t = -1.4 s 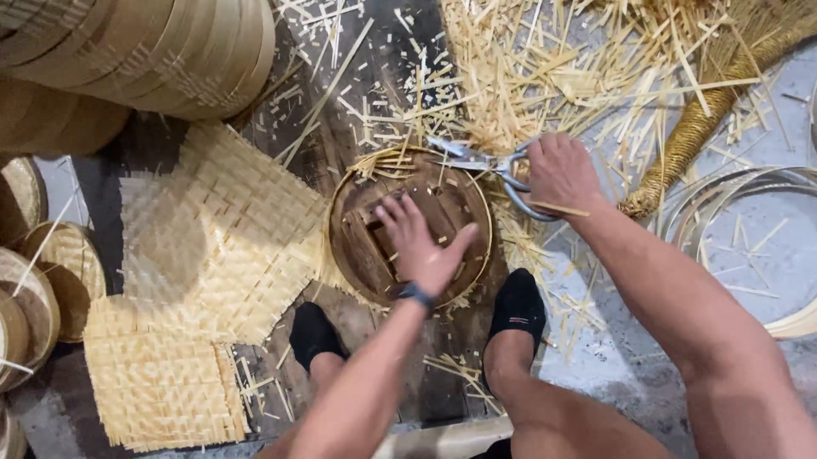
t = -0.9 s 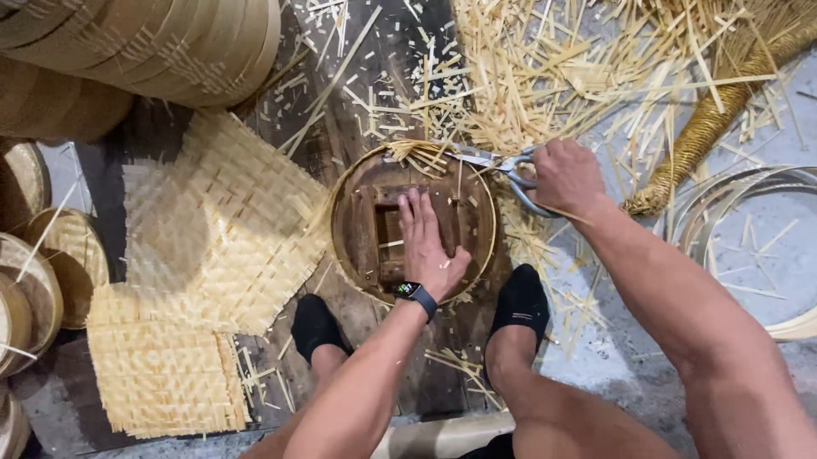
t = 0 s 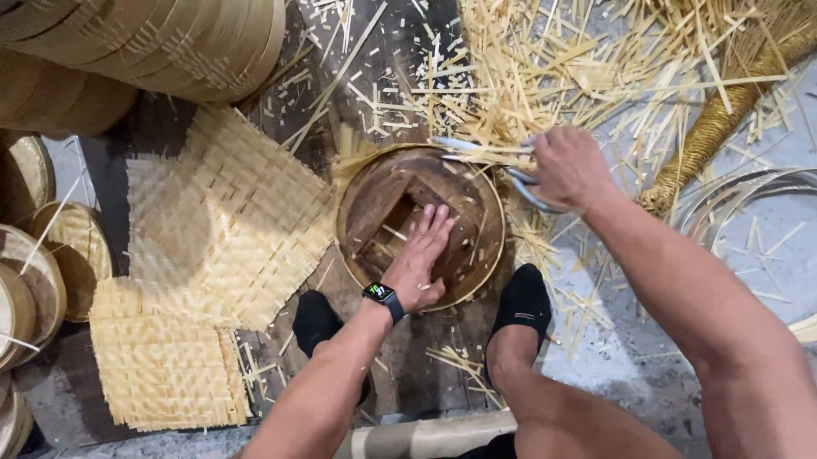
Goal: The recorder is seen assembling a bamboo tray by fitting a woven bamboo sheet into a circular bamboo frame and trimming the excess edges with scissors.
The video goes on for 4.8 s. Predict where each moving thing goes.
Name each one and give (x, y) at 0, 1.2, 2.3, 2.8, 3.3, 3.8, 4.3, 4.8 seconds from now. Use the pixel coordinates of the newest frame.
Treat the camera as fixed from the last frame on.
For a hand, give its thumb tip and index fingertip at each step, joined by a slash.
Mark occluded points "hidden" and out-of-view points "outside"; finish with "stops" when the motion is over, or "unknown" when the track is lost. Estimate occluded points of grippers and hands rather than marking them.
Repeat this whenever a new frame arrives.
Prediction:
large metal scissors: (508, 161) (536, 168) (570, 142) (618, 258) (602, 118) (597, 138) stops
round wooden mold: (420, 227) (425, 221) (425, 226) (422, 228) (426, 226) (429, 227) (424, 230) (430, 211)
round woven bamboo tray: (420, 227) (425, 221) (425, 226) (422, 228) (426, 226) (425, 227) (424, 230) (432, 211)
left hand: (437, 279)/(450, 214) (451, 279)/(443, 211) (410, 294)/(447, 245) (418, 282)/(444, 245) (431, 150)/(427, 146) (476, 159)/(462, 155) (364, 179)/(357, 178) (381, 272)/(376, 274)
right hand: (517, 173)/(548, 147) (558, 183)/(567, 163) (580, 166)/(590, 157) (615, 272)/(629, 256) (601, 151)/(618, 147) (495, 212)/(502, 215) (497, 256)/(501, 254) (503, 243)/(510, 243)

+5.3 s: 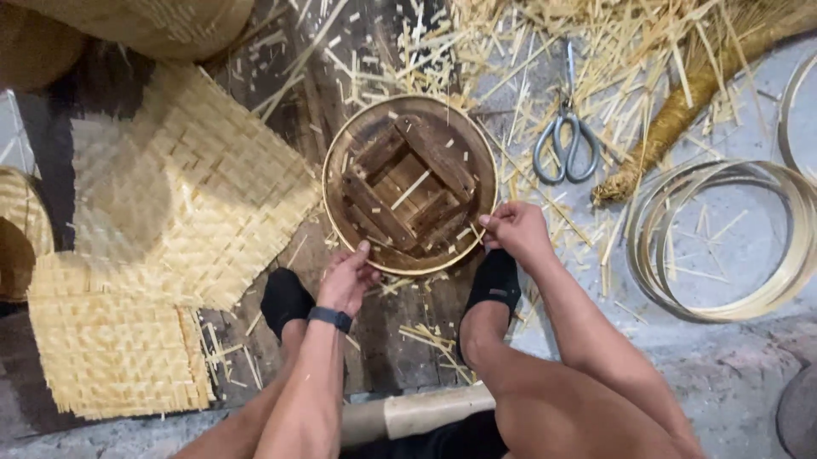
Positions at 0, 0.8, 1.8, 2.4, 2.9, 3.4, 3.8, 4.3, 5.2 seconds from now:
round wooden mold: (410, 185) (516, 249) hidden (359, 212) (359, 212) (359, 212) (359, 212) (359, 212) hidden
round woven bamboo tray: (410, 185) (366, 133) (401, 170) (341, 20) outside stops
square woven bamboo sheet: (211, 185) (211, 185) (211, 185) (211, 185) (211, 185) (211, 185) (209, 180) (179, 171) (433, 183)
left hand: (364, 246)/(361, 251) (302, 157)/(307, 147) (476, 249)/(477, 209) (282, 149)/(302, 134) outside unknown
right hand: (483, 218)/(491, 224) (568, 232)/(523, 196) (484, 259)/(489, 256) (488, 255)/(492, 256) (492, 258)/(497, 257) (493, 253)/(497, 255) (489, 247)/(492, 247) (490, 239)/(494, 240) (522, 199)/(531, 186)

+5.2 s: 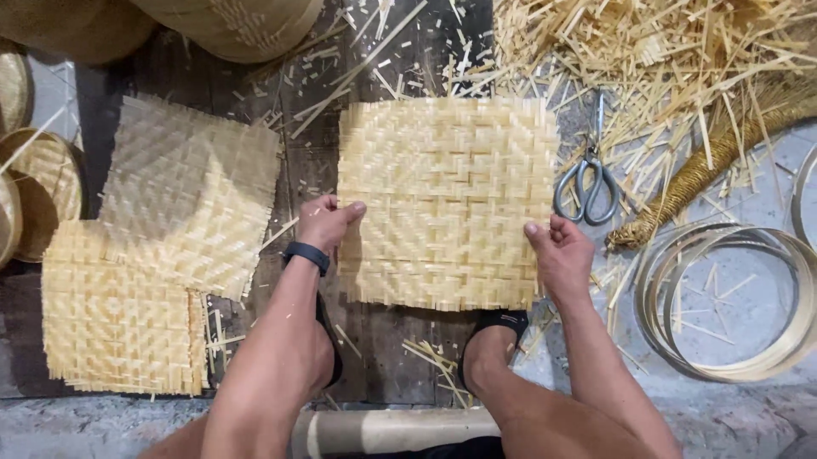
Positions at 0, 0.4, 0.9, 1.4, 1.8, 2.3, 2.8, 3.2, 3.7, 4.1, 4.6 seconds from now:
square woven bamboo sheet: (447, 204) (445, 199) (469, 201) (427, 192) (430, 195) (468, 188) stops
thin bamboo hoop: hidden hidden hidden hidden (809, 315) outside (763, 270) (616, 345) (630, 418) (525, 98) (472, 131)
left hand: (363, 207)/(354, 211) (366, 209)/(354, 214) (403, 239)/(396, 234) (356, 208)/(344, 197) (363, 210)/(337, 194) (398, 169)/(344, 122) (648, 181)/(669, 78) (461, 191)/(506, 234) (441, 190)/(463, 286) (262, 130)/(314, 145) (310, 106)/(330, 138)
right hand: (530, 228)/(538, 218) (443, 251)/(450, 213) (444, 258)/(447, 214) (607, 245)/(634, 228) (745, 334)/(747, 331) outside outside (607, 219)/(752, 165) (500, 222)/(579, 235) outside/(763, 87) (703, 109)/(654, 90)

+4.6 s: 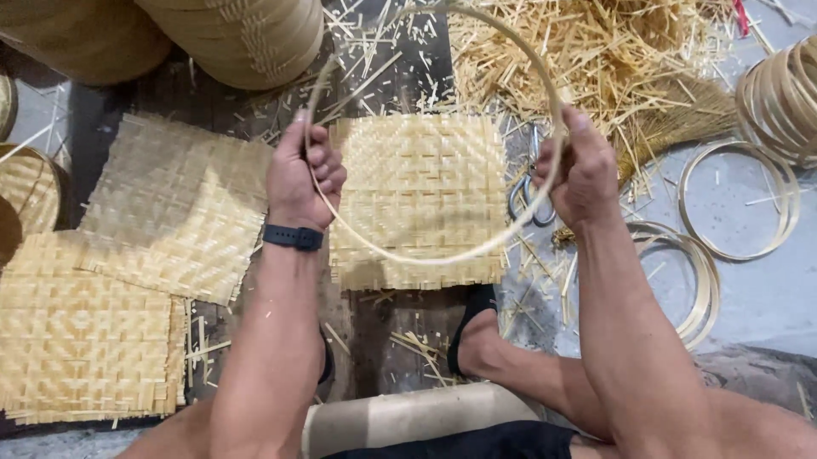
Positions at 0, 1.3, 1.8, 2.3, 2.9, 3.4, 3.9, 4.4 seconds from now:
thin bamboo hoop: (434, 134) (410, 201) (414, 208) (411, 206) (419, 203) (417, 192) (418, 200) (416, 203)
left hand: (307, 114)/(323, 139) (337, 214)/(329, 210) (344, 219)/(336, 214) (344, 214)/(335, 207) (412, 132)/(412, 129) (413, 133)/(404, 156) (417, 134)/(400, 158) (421, 131)/(397, 159)
right hand: (574, 117)/(547, 111) (481, 194)/(486, 189) (486, 198)/(492, 198) (477, 202)/(485, 195) (405, 252)/(405, 213) (428, 132)/(427, 140) (461, 154)/(458, 169) (473, 159)/(468, 187)

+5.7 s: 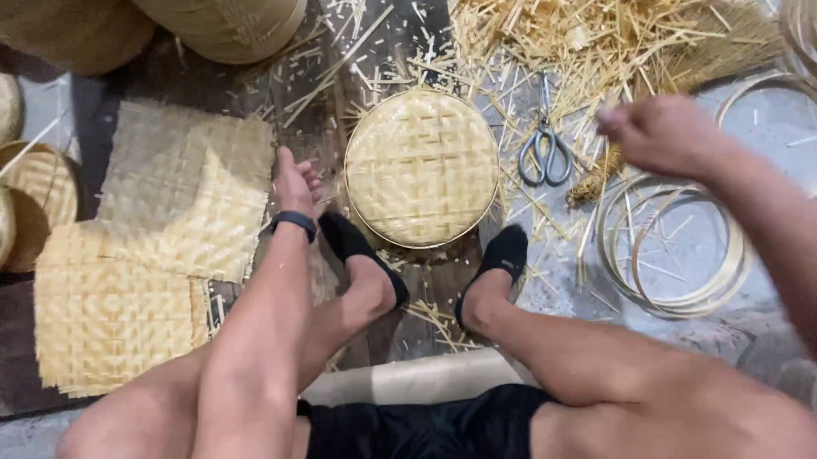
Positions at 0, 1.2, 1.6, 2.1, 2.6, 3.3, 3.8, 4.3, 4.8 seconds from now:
large metal scissors: (544, 133) (544, 133) (560, 177) (517, 182) (520, 175) (502, 157) (497, 156) (499, 168) (518, 175)
round wooden mold: hidden (439, 208) (434, 205) (428, 201) (426, 205) (426, 209) (421, 214) (421, 216) (419, 222)
square woven bamboo sheet: (421, 167) (445, 192) (440, 191) (434, 187) (431, 194) (435, 198) (429, 202) (429, 206) (427, 211)
thin bamboo hoop: (421, 168) (447, 194) (442, 193) (436, 190) (433, 194) (435, 198) (429, 202) (429, 206) (427, 211)
left hand: (280, 155)/(311, 168) (404, 167)/(362, 169) (477, 211)/(440, 163) (470, 214)/(452, 165) (462, 231)/(457, 177) (448, 253)/(470, 205) (469, 230)/(431, 191) (454, 258)/(441, 205) (425, 278)/(444, 222)
right hand: (593, 118)/(598, 133) (545, 197)/(555, 194) (548, 219)/(557, 213) (514, 217)/(534, 205) (526, 196)/(542, 193) (503, 188)/(526, 174) (496, 187)/(519, 174) (509, 189)/(525, 177) (516, 199)/(537, 193)

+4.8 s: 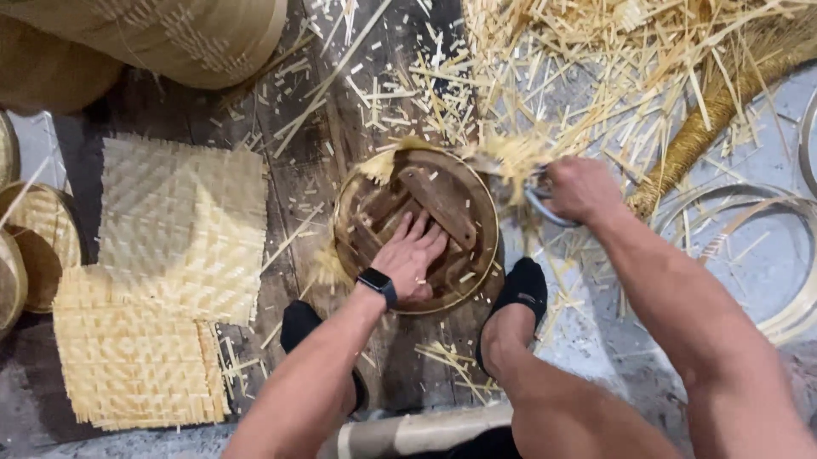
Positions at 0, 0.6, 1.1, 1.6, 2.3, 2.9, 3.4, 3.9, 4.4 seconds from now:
large metal scissors: (526, 179) (505, 177) (514, 177) (508, 178) (499, 182) (516, 186) (509, 182) (526, 163) (526, 213)
left hand: (425, 291)/(444, 228) (443, 248)/(405, 195) (449, 260)/(436, 194) (433, 283)/(455, 220) (466, 261)/(431, 210) (437, 300)/(443, 235) (401, 305)/(435, 250) (393, 305)/(433, 255) (414, 295)/(432, 255)
right hand: (531, 192)/(558, 182) (526, 199)/(541, 179) (524, 191)/(544, 180) (516, 198)/(538, 189) (531, 186)/(533, 175) (538, 197)/(549, 182) (532, 194)/(534, 180) (539, 179)/(552, 180) (533, 228)/(556, 223)

